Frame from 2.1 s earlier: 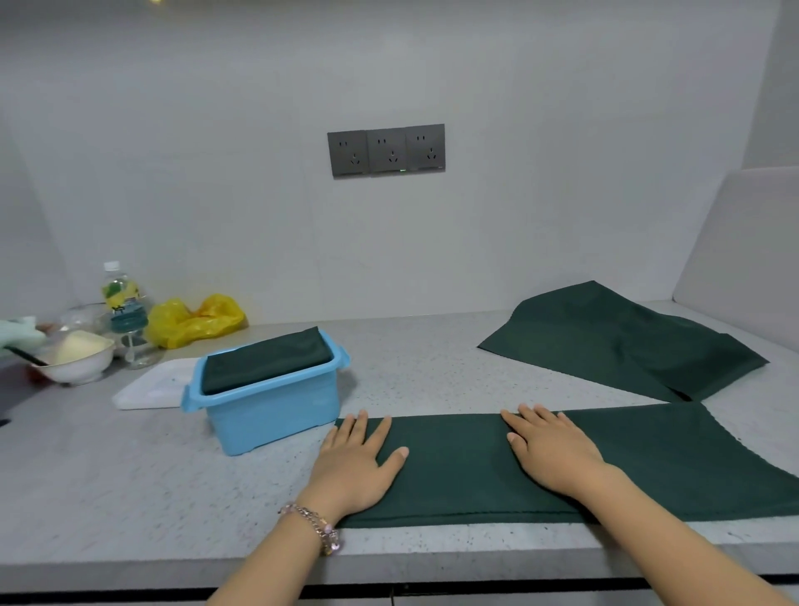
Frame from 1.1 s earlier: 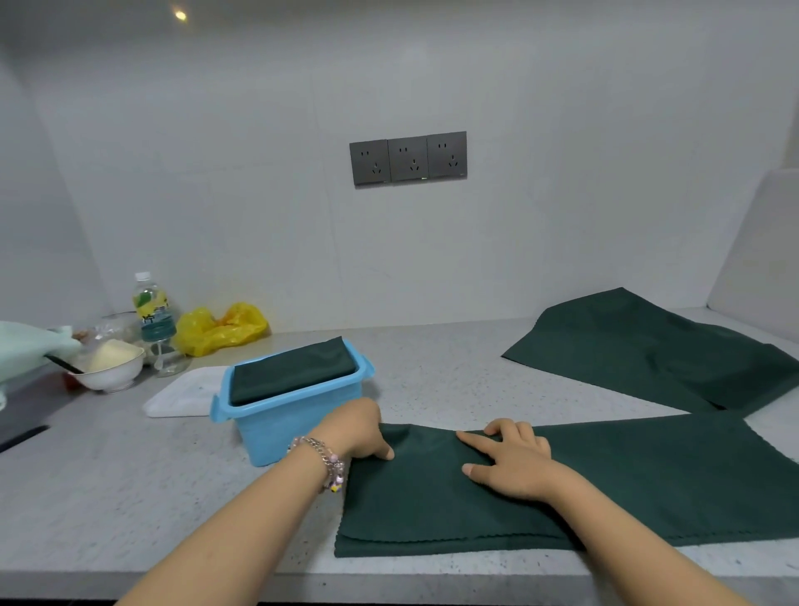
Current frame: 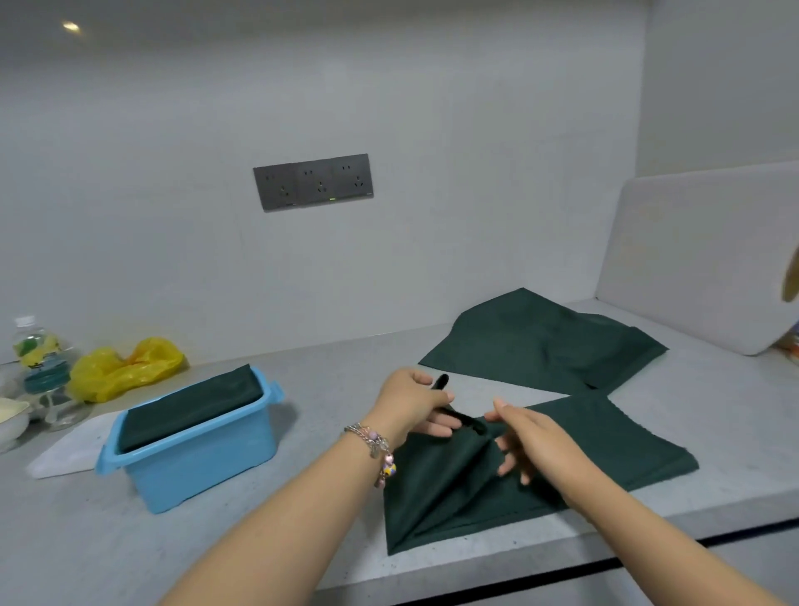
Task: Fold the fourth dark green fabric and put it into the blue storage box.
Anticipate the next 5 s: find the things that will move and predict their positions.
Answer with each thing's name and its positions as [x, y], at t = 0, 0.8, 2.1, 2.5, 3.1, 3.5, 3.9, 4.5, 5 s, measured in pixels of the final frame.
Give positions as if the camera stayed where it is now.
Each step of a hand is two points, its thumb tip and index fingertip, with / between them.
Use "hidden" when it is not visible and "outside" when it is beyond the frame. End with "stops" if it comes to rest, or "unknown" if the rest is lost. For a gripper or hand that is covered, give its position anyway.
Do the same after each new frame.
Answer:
dark green fabric: [524, 469] [522, 471] [430, 465] [424, 462] [426, 461] [425, 463] [425, 456] [428, 480] [431, 483]
left hand: [450, 396]/[433, 382] [452, 441]/[461, 420] [377, 439]/[378, 432] [374, 415]/[374, 432] [375, 408]/[370, 417] [373, 412]/[371, 412] [374, 407]/[380, 407] [372, 429]/[386, 446] [394, 452]/[400, 450]
right hand: [493, 398]/[482, 419] [516, 464]/[491, 460] [476, 425]/[464, 430] [465, 413]/[469, 421] [464, 408]/[465, 408] [467, 402]/[463, 402] [459, 401]/[457, 397] [462, 419]/[454, 426] [455, 443]/[442, 440]

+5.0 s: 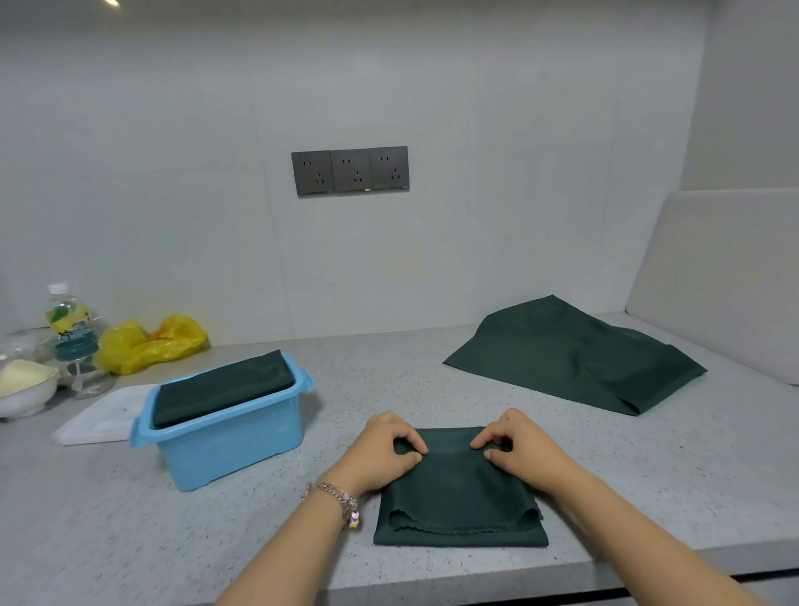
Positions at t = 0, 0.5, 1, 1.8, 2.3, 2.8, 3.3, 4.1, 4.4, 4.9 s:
dark green fabric: [458, 487] [455, 488] [457, 482] [458, 474] [458, 461] [453, 462] [428, 438] [242, 388] [245, 396] [248, 403]
left hand: [421, 452]/[427, 450] [445, 476]/[432, 431] [455, 489]/[457, 469] [433, 517]/[428, 501] [416, 419]/[400, 434] [417, 425]/[409, 425] [376, 397]/[371, 407] [203, 382]/[190, 373] [212, 392]/[202, 386] [228, 399]/[220, 386]
right hand: [483, 448]/[470, 443] [465, 471]/[463, 434] [464, 489]/[456, 482] [496, 499]/[502, 495] [501, 431]/[514, 449] [497, 426]/[508, 424] [471, 399]/[481, 390] [263, 362]/[263, 344] [256, 375]/[254, 361] [236, 397]/[236, 381]

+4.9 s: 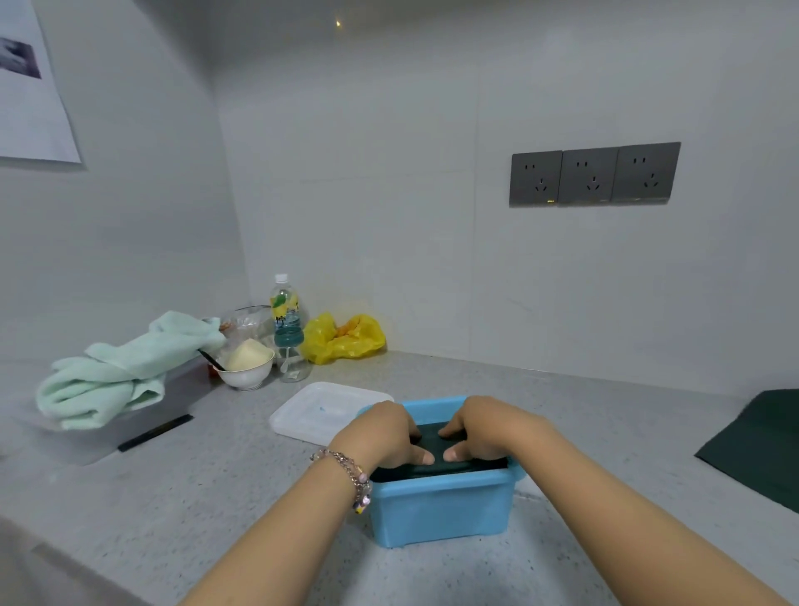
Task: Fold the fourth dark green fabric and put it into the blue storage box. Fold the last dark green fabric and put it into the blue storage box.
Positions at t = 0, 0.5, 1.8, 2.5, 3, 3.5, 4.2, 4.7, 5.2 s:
dark green fabric: [439, 447] [437, 451] [423, 428] stops
dark green fabric: [762, 444] [762, 444] [762, 444] outside outside [789, 605] outside outside outside
left hand: [432, 451]/[418, 425] [432, 456]/[416, 429] [758, 523]/[775, 519] outside outside/[729, 590] outside outside outside outside
right hand: [440, 450]/[435, 424] [441, 454]/[435, 424] outside/[777, 511] outside outside outside outside outside outside

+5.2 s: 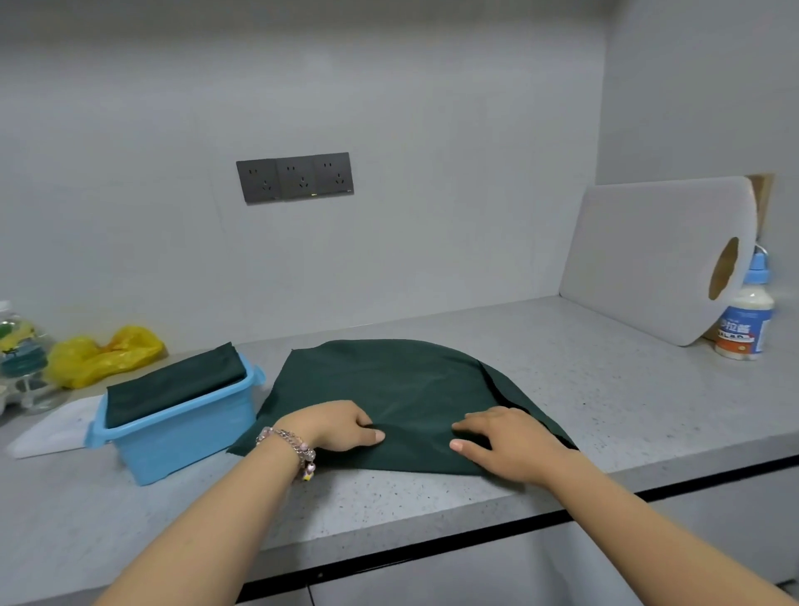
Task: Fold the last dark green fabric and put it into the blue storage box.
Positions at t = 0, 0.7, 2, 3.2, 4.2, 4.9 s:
dark green fabric: [393, 402] [396, 422] [397, 396] [407, 411] [402, 408] [408, 421]
left hand: [386, 433]/[366, 451] [393, 372]/[386, 362] [384, 363]/[368, 344] [399, 405]/[398, 404] [353, 460]/[338, 481] [358, 420]/[348, 428]
right hand: [449, 439]/[448, 422] [440, 362]/[437, 351] [426, 350]/[422, 337] [459, 407]/[455, 401] [411, 476]/[432, 479] [422, 417]/[435, 413]

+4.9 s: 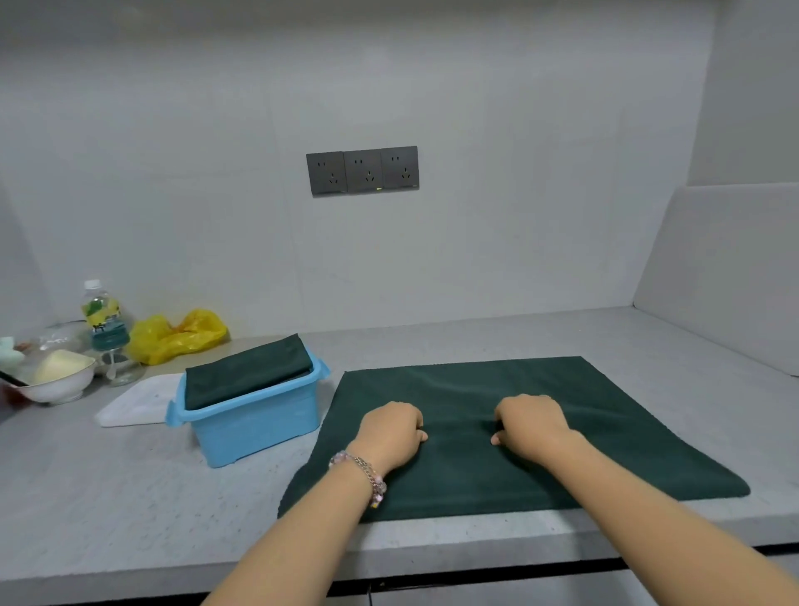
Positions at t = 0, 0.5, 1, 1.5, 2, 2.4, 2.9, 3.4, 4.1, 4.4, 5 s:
dark green fabric: [474, 431] [474, 427] [475, 430] [477, 432] [477, 432] [477, 432] [477, 432] [477, 432] [481, 414] [484, 432] [489, 441]
left hand: [424, 425]/[412, 431] [421, 406]/[402, 400] [415, 406]/[403, 415] [453, 411]/[444, 393] [459, 419]/[446, 394] [461, 419]/[449, 395] [437, 400]/[437, 406] [436, 371]/[436, 369] [441, 366]/[434, 362] [425, 417]/[424, 406] [412, 472]/[422, 456]
right hand: [491, 429]/[505, 425] [485, 405]/[492, 411] [481, 403]/[491, 404] [481, 402]/[489, 403] [549, 395]/[573, 395] [518, 399]/[516, 395] [508, 402]/[505, 406] [470, 394]/[473, 387] [477, 361]/[480, 321] [482, 402]/[476, 397] [505, 464]/[483, 444]

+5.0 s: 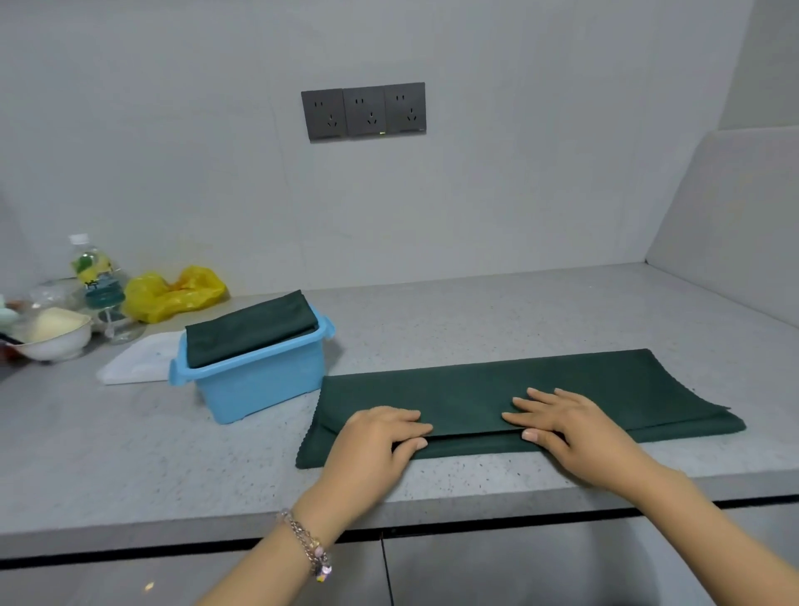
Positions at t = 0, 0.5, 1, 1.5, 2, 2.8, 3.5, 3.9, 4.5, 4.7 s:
dark green fabric: [506, 402] [515, 412] [517, 418] [517, 418] [517, 418] [517, 418] [517, 418] [517, 418] [517, 418] [532, 415]
left hand: [425, 433]/[434, 418] [385, 436]/[394, 431] [347, 459]/[361, 441] [343, 457]/[354, 444] [427, 435]/[422, 452] [500, 395]/[488, 365] [501, 395]/[488, 365] [451, 396]/[442, 367] [385, 398]/[397, 380] [372, 399]/[358, 388]
right hand: [519, 425]/[496, 405] [524, 436]/[502, 419] [524, 440]/[499, 419] [518, 446]/[491, 424] [516, 449]/[489, 429] [540, 374]/[533, 386] [588, 367]/[597, 343] [508, 389]/[505, 363] [439, 401]/[432, 378] [436, 402]/[431, 379]

